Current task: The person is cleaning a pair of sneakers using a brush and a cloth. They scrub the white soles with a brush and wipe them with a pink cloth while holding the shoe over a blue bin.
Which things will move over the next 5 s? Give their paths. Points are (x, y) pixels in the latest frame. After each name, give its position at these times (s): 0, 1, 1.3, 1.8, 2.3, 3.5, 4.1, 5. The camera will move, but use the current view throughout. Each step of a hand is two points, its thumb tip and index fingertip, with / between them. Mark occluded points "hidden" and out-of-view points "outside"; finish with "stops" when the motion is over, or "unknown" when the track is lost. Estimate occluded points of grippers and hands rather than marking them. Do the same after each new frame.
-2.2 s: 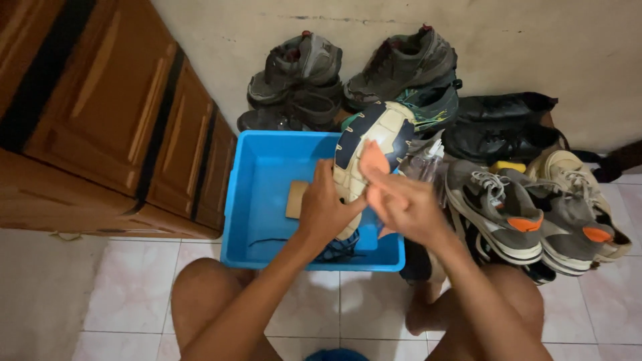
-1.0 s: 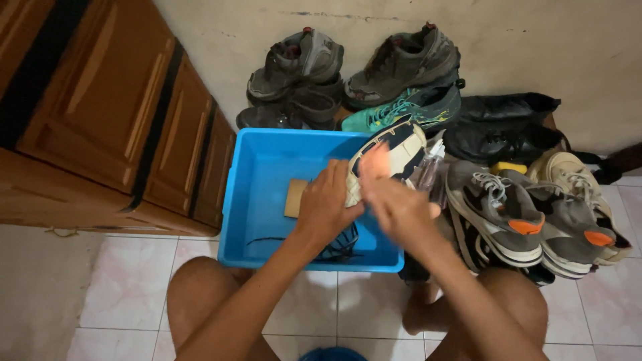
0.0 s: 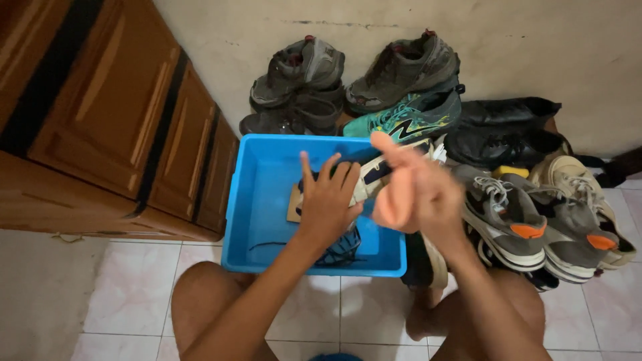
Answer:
navy sneaker with white sole: (367, 176) (354, 166) (356, 166) (356, 158) (361, 149) (387, 164) (374, 159) (364, 160)
pink cloth: (397, 191) (395, 172) (392, 173) (422, 171) (450, 173) (446, 185) (424, 176) (384, 171)
left hand: (359, 197)/(358, 166) (339, 172)/(370, 160) (341, 169)/(369, 159) (336, 163)/(373, 153) (342, 159)/(356, 143) (371, 196)/(357, 142) (372, 194)/(344, 149) (365, 186)/(354, 169)
right hand: (415, 173)/(397, 152) (406, 180)/(394, 163) (401, 182)/(381, 165) (432, 169)/(415, 153) (474, 158)/(450, 151) (468, 162)/(461, 139) (446, 165)/(439, 139) (372, 202)/(369, 172)

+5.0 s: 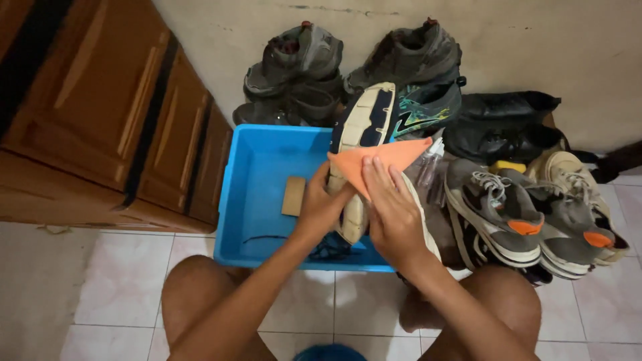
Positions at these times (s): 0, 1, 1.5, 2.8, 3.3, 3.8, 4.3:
navy sneaker with white sole: (359, 150) (328, 124) (308, 131) (300, 131) (298, 129) (314, 134) (310, 143)
pink cloth: (379, 162) (366, 181) (357, 184) (379, 189) (360, 221) (364, 221) (369, 215)
left hand: (360, 178)/(348, 160) (319, 148)/(316, 139) (304, 146)/(304, 141) (281, 141)/(303, 125) (300, 146)/(304, 126) (327, 158)/(304, 135) (290, 158)/(314, 144)
right hand: (366, 194)/(363, 164) (367, 208)/(348, 186) (355, 212)/(335, 196) (408, 174)/(378, 167) (380, 189)/(377, 162) (379, 185)/(374, 164) (371, 204)/(351, 173)

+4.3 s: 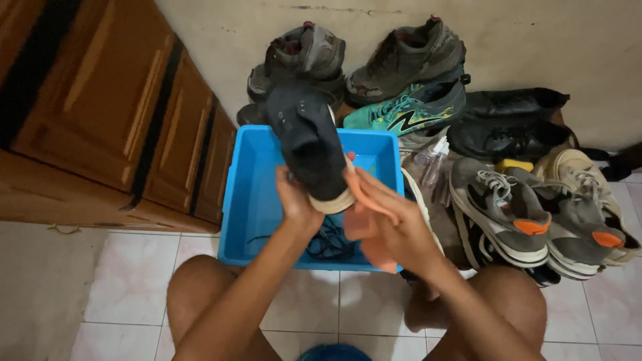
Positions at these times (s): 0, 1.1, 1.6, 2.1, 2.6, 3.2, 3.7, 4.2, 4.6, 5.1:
navy sneaker with white sole: (310, 143) (362, 168) (354, 160) (319, 145) (346, 157) (387, 192) (362, 175) (363, 182) (388, 202) (395, 203)
pink cloth: (369, 216) (404, 187) (383, 177) (357, 191) (423, 196) (454, 145) (400, 169) (450, 188) (471, 159) (458, 174)
left hand: (291, 159)/(314, 144) (316, 155)/(338, 142) (322, 150)/(347, 148) (284, 138)/(306, 130) (312, 155)/(328, 152) (355, 189)/(373, 165) (328, 169)/(340, 153) (341, 164)/(353, 174) (355, 189)/(373, 173) (368, 202)/(385, 155)
right hand: (371, 204)/(351, 173) (421, 165)/(409, 150) (389, 188)/(372, 160) (366, 209)/(349, 197) (451, 169)/(441, 147) (454, 165)/(452, 132) (404, 190)/(391, 176) (499, 166)/(481, 167) (490, 156)/(474, 132) (479, 150)/(451, 152)

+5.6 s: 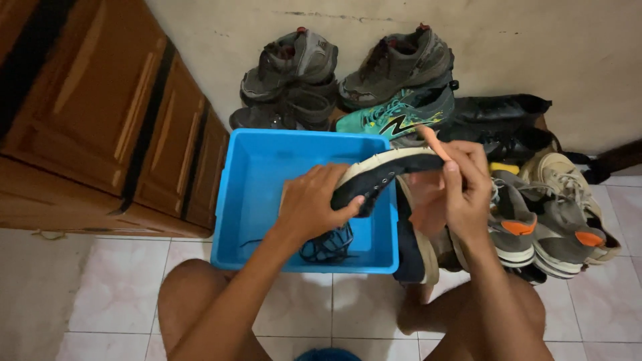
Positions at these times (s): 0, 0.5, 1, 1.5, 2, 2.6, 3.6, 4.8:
navy sneaker with white sole: (369, 180) (359, 181) (362, 176) (361, 160) (354, 147) (367, 148) (373, 140) (375, 154)
pink cloth: (429, 186) (403, 169) (408, 164) (440, 167) (480, 152) (394, 164) (381, 182) (389, 178)
left hand: (361, 200)/(349, 167) (356, 195)/(350, 169) (362, 186)/(351, 150) (340, 169)/(314, 136) (346, 174)/(313, 143) (373, 192)/(317, 147) (364, 179)/(365, 153) (365, 192)/(362, 156)
right hand: (452, 160)/(436, 145) (402, 182)/(398, 163) (402, 179)/(408, 160) (436, 165)/(440, 143) (499, 139)/(505, 116) (385, 187)/(387, 160) (381, 191)/(370, 189) (386, 183)/(384, 168)

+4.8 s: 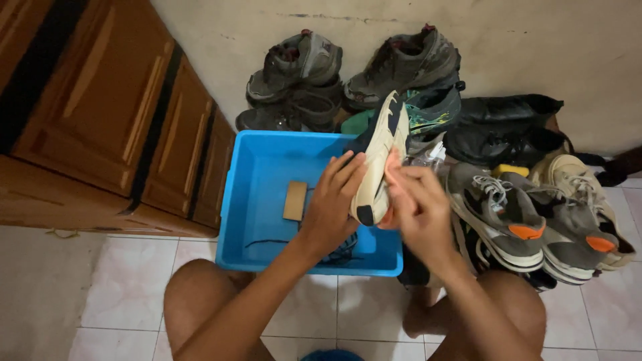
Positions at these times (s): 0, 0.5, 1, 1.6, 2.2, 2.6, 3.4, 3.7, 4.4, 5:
navy sneaker with white sole: (379, 157) (375, 149) (384, 167) (387, 163) (394, 178) (398, 174) (317, 136) (334, 146) (333, 144) (362, 156)
pink cloth: (392, 183) (389, 203) (454, 195) (425, 218) (401, 181) (380, 194) (406, 220) (450, 209) (414, 214) (414, 214)
left hand: (369, 196)/(365, 160) (366, 188)/(363, 157) (370, 200)/(364, 156) (360, 197)/(372, 167) (368, 199)/(385, 176) (368, 199)/(383, 177) (326, 166)/(268, 117) (298, 151)/(281, 138) (273, 145)/(287, 154) (275, 166)/(268, 165)
right hand: (390, 188)/(387, 172) (381, 200)/(371, 198) (456, 153)/(456, 138) (455, 165)/(438, 171) (408, 185)/(397, 175) (395, 205)/(389, 200) (437, 176)/(417, 180) (498, 162)/(483, 161) (430, 187)/(430, 173) (443, 166)/(423, 163)

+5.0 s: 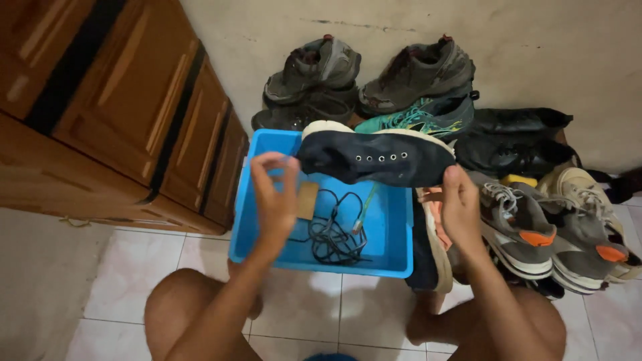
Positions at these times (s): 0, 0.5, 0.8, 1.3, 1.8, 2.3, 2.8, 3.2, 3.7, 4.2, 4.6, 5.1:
navy sneaker with white sole: (373, 157) (354, 157) (345, 172) (334, 186) (313, 173) (312, 173) (298, 164) (300, 167) (303, 166) (305, 169) (300, 171) (315, 181)
green toothbrush: (366, 207) (366, 207) (366, 207) (366, 207) (366, 207) (355, 224) (355, 189) (376, 160) (384, 169) (389, 177) (366, 169) (353, 147)
left hand: (292, 161)/(283, 160) (347, 183)/(334, 167) (343, 195)/(345, 178) (336, 169)/(343, 178) (331, 165)/(323, 166) (339, 167)/(324, 169) (332, 151)/(323, 165) (335, 153)/(318, 170) (341, 158)/(320, 171) (346, 164)/(322, 178) (350, 173)/(335, 184) (359, 187)/(354, 208)
right hand: (454, 171)/(434, 167) (432, 175)/(415, 164) (428, 163)/(406, 165) (411, 173)/(393, 167) (384, 186)/(376, 191) (375, 210)/(370, 211) (380, 206)/(377, 203) (411, 183)/(405, 180) (406, 184)/(408, 184) (415, 188)/(418, 185) (402, 181)/(400, 186) (392, 165)/(395, 181)

